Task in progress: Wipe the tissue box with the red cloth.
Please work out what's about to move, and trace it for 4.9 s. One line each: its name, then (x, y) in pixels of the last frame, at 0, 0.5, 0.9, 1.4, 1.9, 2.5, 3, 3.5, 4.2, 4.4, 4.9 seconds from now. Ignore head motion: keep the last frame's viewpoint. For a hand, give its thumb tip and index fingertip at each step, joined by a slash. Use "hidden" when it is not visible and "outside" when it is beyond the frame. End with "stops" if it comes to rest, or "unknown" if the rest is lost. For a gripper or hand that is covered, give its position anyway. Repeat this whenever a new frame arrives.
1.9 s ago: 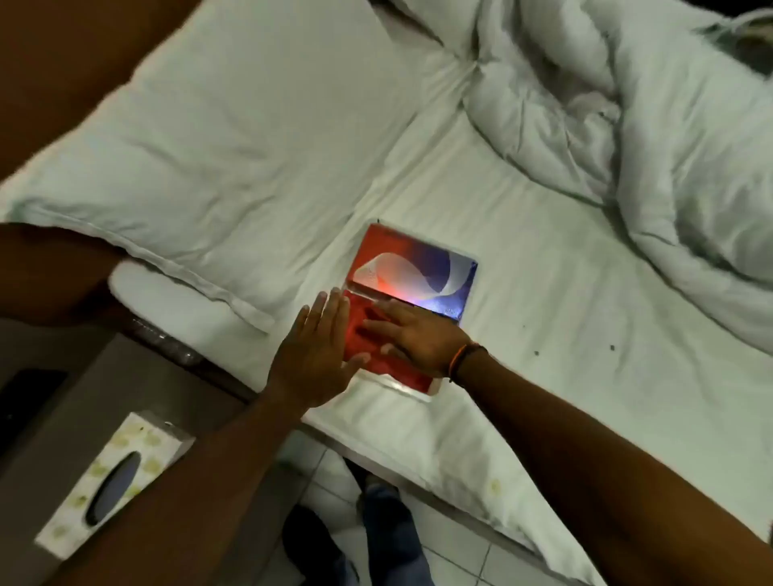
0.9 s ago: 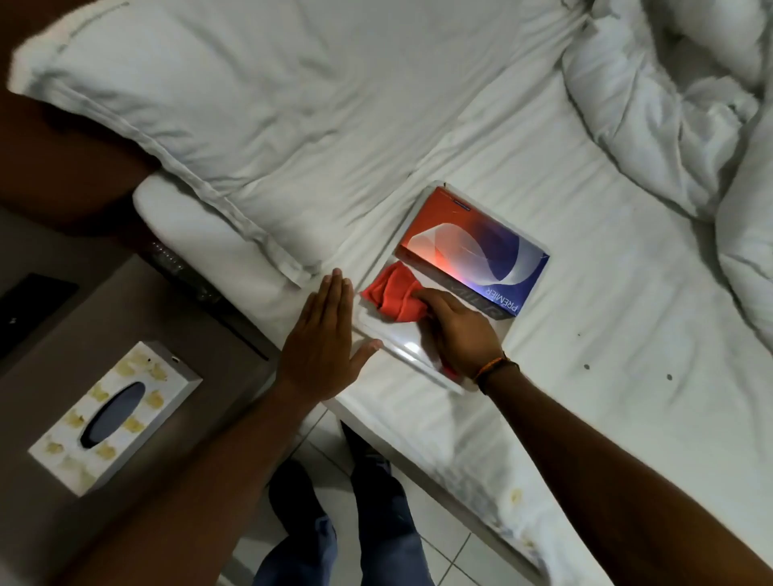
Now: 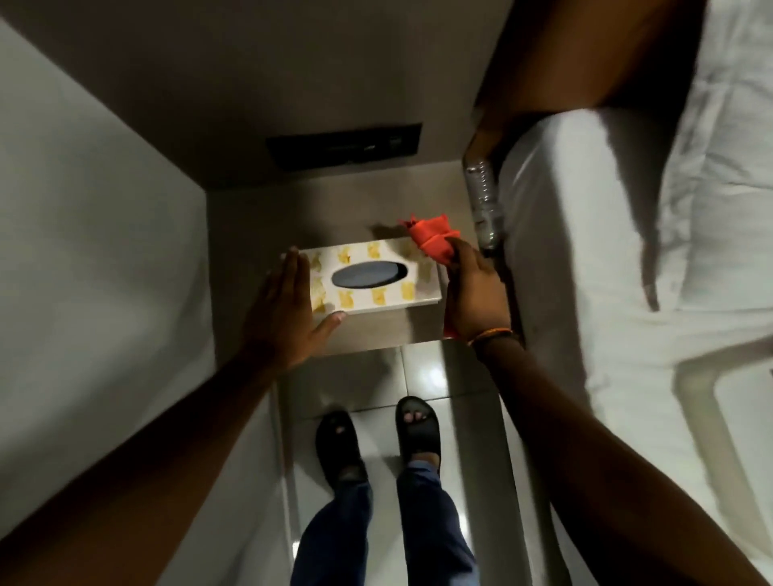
red cloth: (438, 248) (412, 254) (410, 252) (406, 267) (374, 268) (378, 270) (398, 266) (404, 267) (412, 265) (395, 268) (367, 279)
right hand: (452, 271)/(449, 239) (403, 271)/(416, 245) (401, 270)/(414, 242) (385, 274)/(409, 248) (341, 284)/(369, 252) (353, 278)/(365, 249) (375, 268)/(390, 243) (388, 270)/(399, 245) (396, 270)/(407, 245) (372, 274)/(387, 247) (411, 269)/(419, 243)

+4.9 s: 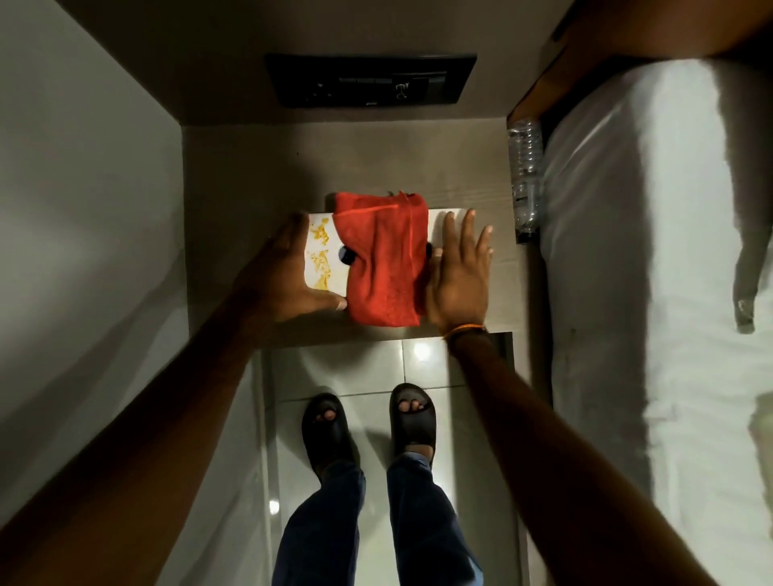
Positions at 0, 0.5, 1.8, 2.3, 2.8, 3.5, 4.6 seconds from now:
red cloth: (384, 259) (383, 247) (328, 252) (340, 247) (341, 247) (321, 246) (376, 239)
left hand: (342, 302)/(300, 213) (423, 266)/(409, 215) (358, 268)/(344, 220) (367, 264)/(356, 215) (374, 266)/(360, 219) (350, 268)/(338, 222) (408, 260)/(397, 211)

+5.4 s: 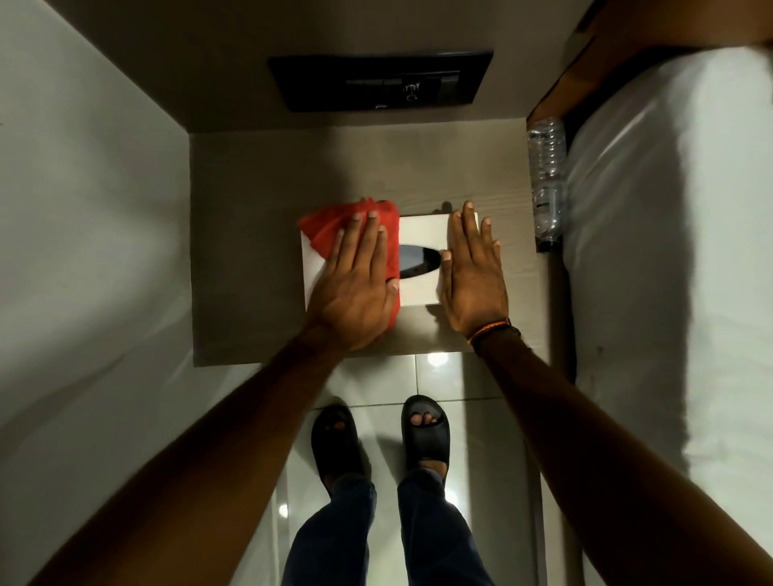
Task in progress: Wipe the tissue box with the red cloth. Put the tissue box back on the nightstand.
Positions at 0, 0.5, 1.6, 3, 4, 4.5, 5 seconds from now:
red cloth: (358, 251) (399, 253) (390, 245) outside outside outside hidden
left hand: (393, 273)/(377, 224) (424, 275)/(403, 220) (354, 282)/(333, 235) outside outside (374, 296)/(329, 247) (322, 288)/(313, 285)
right hand: (450, 251)/(459, 217) (447, 251)/(459, 215) (365, 285)/(389, 234) outside outside (509, 302)/(500, 271) (474, 273)/(463, 272)

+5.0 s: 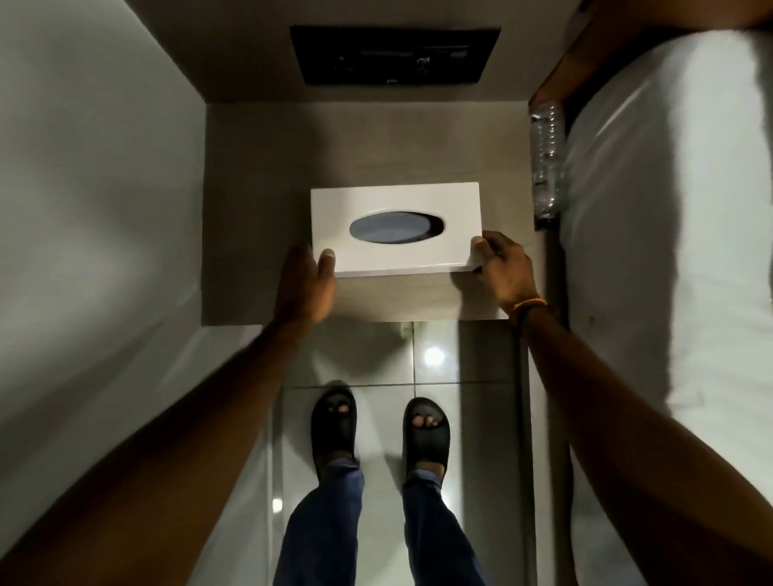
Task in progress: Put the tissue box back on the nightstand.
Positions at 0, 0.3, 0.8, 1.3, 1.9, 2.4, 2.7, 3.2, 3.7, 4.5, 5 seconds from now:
white tissue box cover with oval slot: (396, 227) (396, 227) (396, 225) (397, 225) (399, 228) (400, 226) (399, 227) (398, 225) (398, 234) (397, 150) (404, 154)
left hand: (330, 250)/(320, 250) (327, 244)/(324, 245) (324, 223)/(323, 241) (326, 210)/(317, 235) (328, 217)/(311, 234) (331, 211)/(317, 233) (333, 211)/(314, 229) (328, 214)/(316, 222) (327, 232)/(319, 247) (322, 170)/(316, 175) (332, 188)/(326, 182)
right hand: (474, 241)/(464, 241) (468, 229)/(466, 233) (467, 213)/(466, 222) (466, 215)/(472, 232) (470, 224)/(475, 241) (472, 228)/(475, 241) (470, 230)/(472, 238) (473, 232)/(470, 236) (472, 234)/(472, 248) (468, 163)/(469, 175) (466, 179)/(464, 173)

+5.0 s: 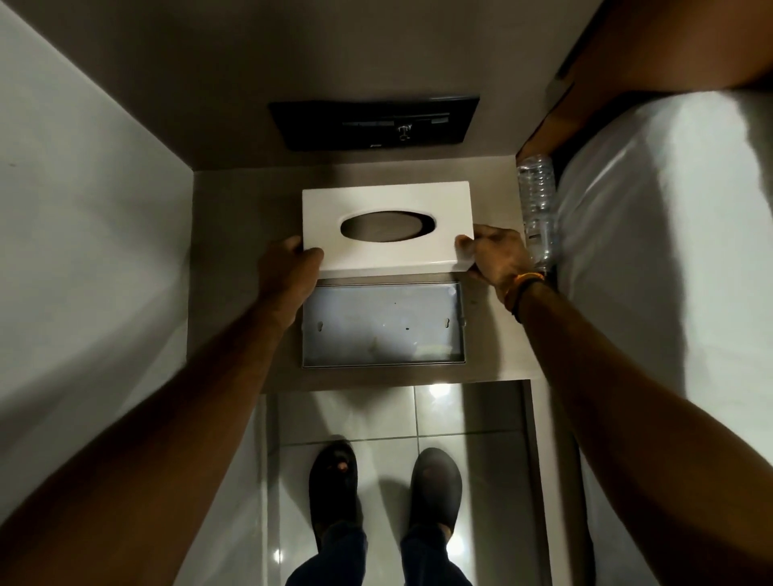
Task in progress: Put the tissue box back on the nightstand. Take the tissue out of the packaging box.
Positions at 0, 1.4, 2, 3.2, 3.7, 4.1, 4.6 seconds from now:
left hand: (319, 253)/(314, 245) outside outside outside outside outside outside
right hand: (456, 239)/(454, 234) outside outside unknown

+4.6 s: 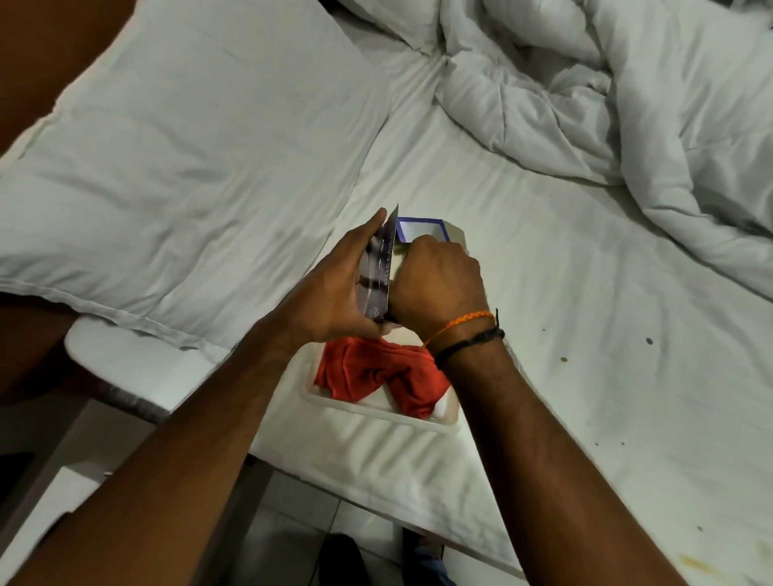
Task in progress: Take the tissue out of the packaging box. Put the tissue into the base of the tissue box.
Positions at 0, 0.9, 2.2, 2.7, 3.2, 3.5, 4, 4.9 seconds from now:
red and blue Premier packaging box: (399, 266) (398, 265) (416, 266) (411, 282) (440, 268) (440, 268) hidden hidden
stack of white tissues: (409, 270) (438, 252) (590, 235) (572, 218) (333, 276) (139, 432) outside outside
left hand: (393, 331)/(378, 212) (406, 329)/(383, 210) (432, 316)/(446, 210) (444, 327)/(444, 254) (239, 278)/(287, 269) (79, 469)/(76, 443) outside outside
right hand: (398, 260)/(412, 257) (409, 250)/(449, 248) (623, 239)/(638, 235) (614, 227)/(625, 224) (388, 280)/(383, 271) (193, 416)/(179, 392) (96, 579)/(93, 549) (129, 564)/(147, 531)

